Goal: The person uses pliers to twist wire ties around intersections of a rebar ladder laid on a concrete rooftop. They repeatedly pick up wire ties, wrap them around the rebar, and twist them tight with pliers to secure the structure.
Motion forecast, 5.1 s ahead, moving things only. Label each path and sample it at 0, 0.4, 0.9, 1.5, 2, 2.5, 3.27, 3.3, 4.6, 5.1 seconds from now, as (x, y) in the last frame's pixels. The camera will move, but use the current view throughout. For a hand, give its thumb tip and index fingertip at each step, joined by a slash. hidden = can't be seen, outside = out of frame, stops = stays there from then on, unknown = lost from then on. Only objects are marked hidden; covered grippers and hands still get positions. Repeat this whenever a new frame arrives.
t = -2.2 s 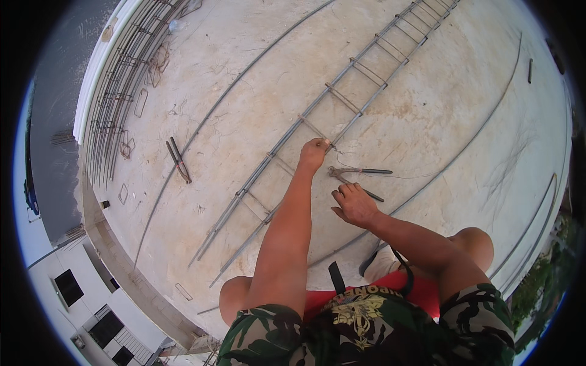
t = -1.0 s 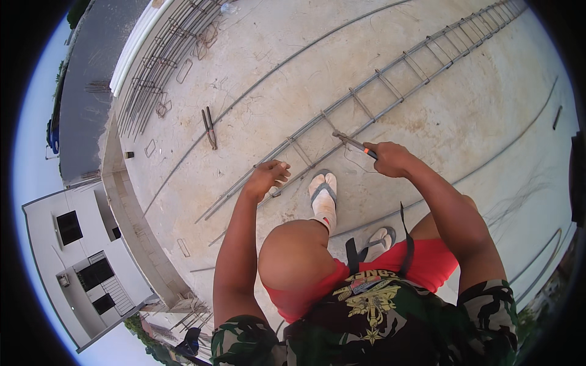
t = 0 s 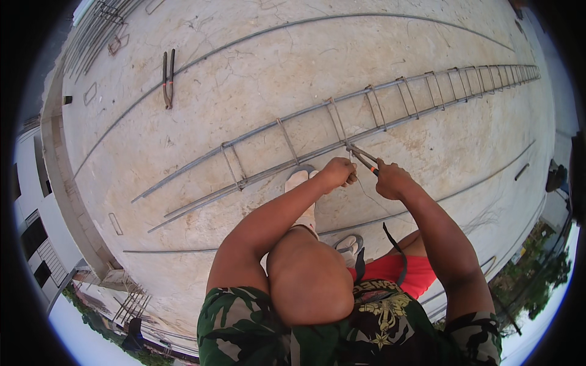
pliers with black and orange handles: (373, 166) (373, 169) (380, 161) (373, 129) (380, 166) (374, 172) (380, 160) (378, 163) (373, 167) (370, 171)
thin tie wire: (360, 183) (362, 186) (379, 184) (398, 193) (412, 201) (421, 206) hidden hidden hidden hidden
left hand: (356, 164)/(354, 175) (356, 163)/(355, 173) (373, 165)/(377, 149) (369, 142)/(369, 126) (378, 169)/(382, 159) (381, 179)/(388, 168) (385, 164)/(392, 151) (385, 168)/(393, 154) (383, 178)/(389, 174) (374, 190)/(381, 184)
right hand: (382, 181)/(383, 164) (378, 180)/(380, 175) (375, 171)/(388, 176) (384, 133)/(389, 126) (390, 182)/(397, 175) (377, 190)/(381, 194) (398, 173)/(402, 170) (393, 181)/(399, 180) (394, 197)/(399, 185) (385, 208)/(391, 193)

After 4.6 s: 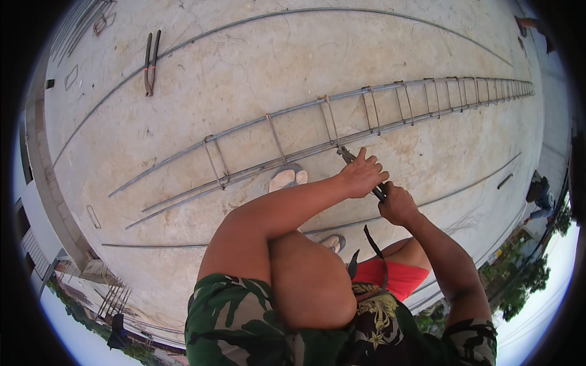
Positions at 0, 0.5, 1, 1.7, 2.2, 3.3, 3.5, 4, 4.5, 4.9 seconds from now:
pliers with black and orange handles: (364, 174) (361, 177) (368, 190) (370, 180) stops
thin tie wire: hidden hidden (355, 171) (371, 165) (361, 144) (352, 148) (351, 151) (348, 140) (326, 105) (322, 102)
left hand: (371, 183)/(378, 179) (361, 193)/(369, 188) (356, 171)/(350, 173) (365, 166)/(366, 170) (353, 144)/(354, 140) (331, 141)/(334, 144) (335, 144)/(331, 142) (322, 135)/(322, 130) (310, 99)/(306, 91) (323, 87)/(318, 89)
right hand: (381, 202)/(387, 191) (372, 213)/(379, 198) (372, 226)/(363, 205) (367, 187)/(374, 171) (368, 154)/(366, 156) (368, 160)/(367, 159) (359, 168)/(359, 166) (371, 151)/(366, 149) (345, 126)/(342, 121) (330, 109)/(326, 107)

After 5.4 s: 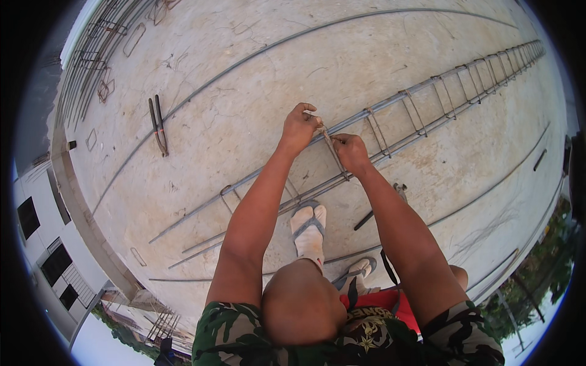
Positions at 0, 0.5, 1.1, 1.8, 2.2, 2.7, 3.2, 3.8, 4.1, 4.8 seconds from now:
left hand: (319, 119)/(316, 112) (319, 123)/(315, 114) (319, 140)/(316, 127) (320, 138)/(318, 137) (318, 150)/(316, 148) (319, 150)/(313, 138) (320, 137)/(321, 141) (323, 132)/(323, 124) (320, 131)/(317, 125) (312, 139)/(317, 127)
right hand: (336, 141)/(333, 140) (332, 139)/(332, 141) (327, 137)/(333, 140) (327, 136)/(335, 142) (328, 136)/(334, 140) (327, 139)/(336, 142) (328, 139)/(334, 143) (332, 141)/(335, 143) (339, 134)/(341, 136) (321, 127)/(320, 126)

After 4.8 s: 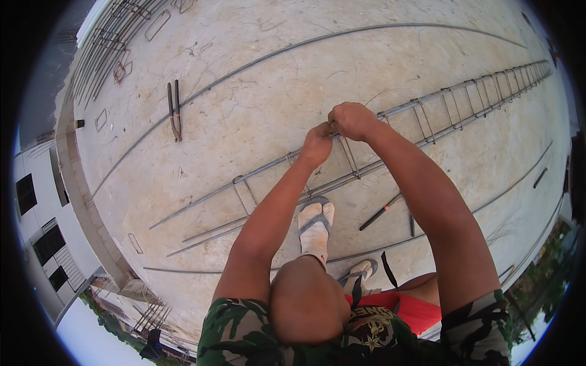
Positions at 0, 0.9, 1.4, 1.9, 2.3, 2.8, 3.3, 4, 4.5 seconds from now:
pliers with black and orange handles: (396, 208) (396, 208) (401, 207) (391, 202) (361, 197) (372, 123) (349, 102) (357, 118) (355, 114)
thin tie wire: (335, 124) (361, 113) (327, 102) (331, 101) (331, 101) (331, 101) (333, 100) (369, 71) (355, 58)
left hand: (328, 137)/(334, 126) (339, 134)/(335, 127) (323, 124)/(322, 125) (395, 200)/(383, 181) (368, 171)/(358, 165) (334, 135)/(325, 127) (336, 120)/(337, 123) (390, 123)/(372, 100) (379, 120)/(369, 101)
right hand: (339, 126)/(338, 125) (369, 189)/(370, 177) (406, 211)/(412, 209) (391, 201)/(394, 201) (372, 201)/(378, 198) (401, 111)/(385, 94) (380, 92)/(359, 84) (397, 120)/(398, 113) (384, 94)/(383, 88)

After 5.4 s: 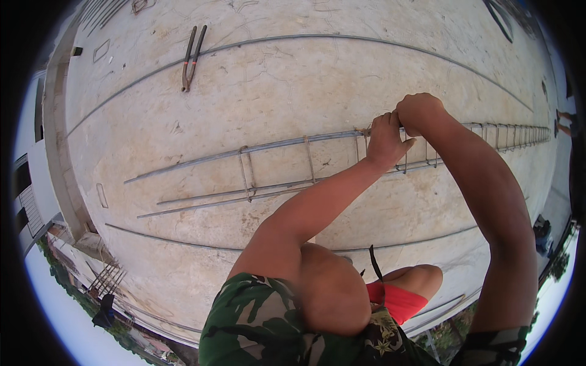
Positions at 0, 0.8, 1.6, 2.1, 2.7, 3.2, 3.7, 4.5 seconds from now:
pliers with black and orange handles: (397, 125) (397, 126) (400, 162) (375, 166) stops
thin tie wire: hidden hidden hidden (387, 175) (429, 254) (409, 307) (393, 240) (307, 142)
left hand: (408, 135)/(400, 115) (408, 134)/(400, 115) (384, 166)/(388, 150) (371, 175)/(367, 170) (386, 201)/(371, 199) (353, 278)/(340, 266) (357, 189)/(351, 167) (312, 121)/(309, 125)
right hand: (412, 128)/(416, 125) (415, 128)/(418, 124) (405, 179)/(404, 165) (408, 169)/(401, 164) (397, 237)/(388, 223) (393, 259)/(382, 248) (374, 224)/(371, 216) (317, 149)/(315, 146)

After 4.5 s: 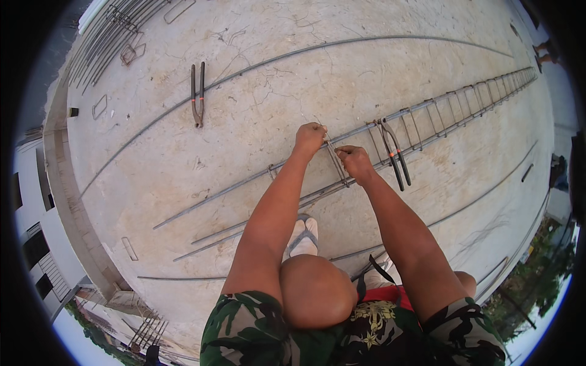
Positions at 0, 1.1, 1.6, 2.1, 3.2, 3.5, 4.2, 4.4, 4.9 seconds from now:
pliers with black and orange handles: (395, 154) (395, 154) (395, 154) (395, 154) (395, 154) (395, 154) (402, 145) (394, 140) (360, 121)
thin tie wire: (331, 144) (331, 144) (329, 142) (332, 140) (332, 135) (336, 133) (325, 139) stops
left hand: (326, 127)/(324, 133) (328, 153)/(324, 146) (324, 149)/(321, 138) (325, 135)/(324, 136) (329, 134)/(328, 130) (334, 138)/(332, 129) (323, 140)/(324, 137) stops
right hand: (338, 151)/(335, 150) (337, 142)/(341, 147) (337, 142)/(342, 148) (347, 133)/(350, 131) (333, 145)/(335, 142) (319, 160)/(317, 154) (407, 163)/(410, 156) (407, 150)/(404, 144) (370, 118)/(361, 103)

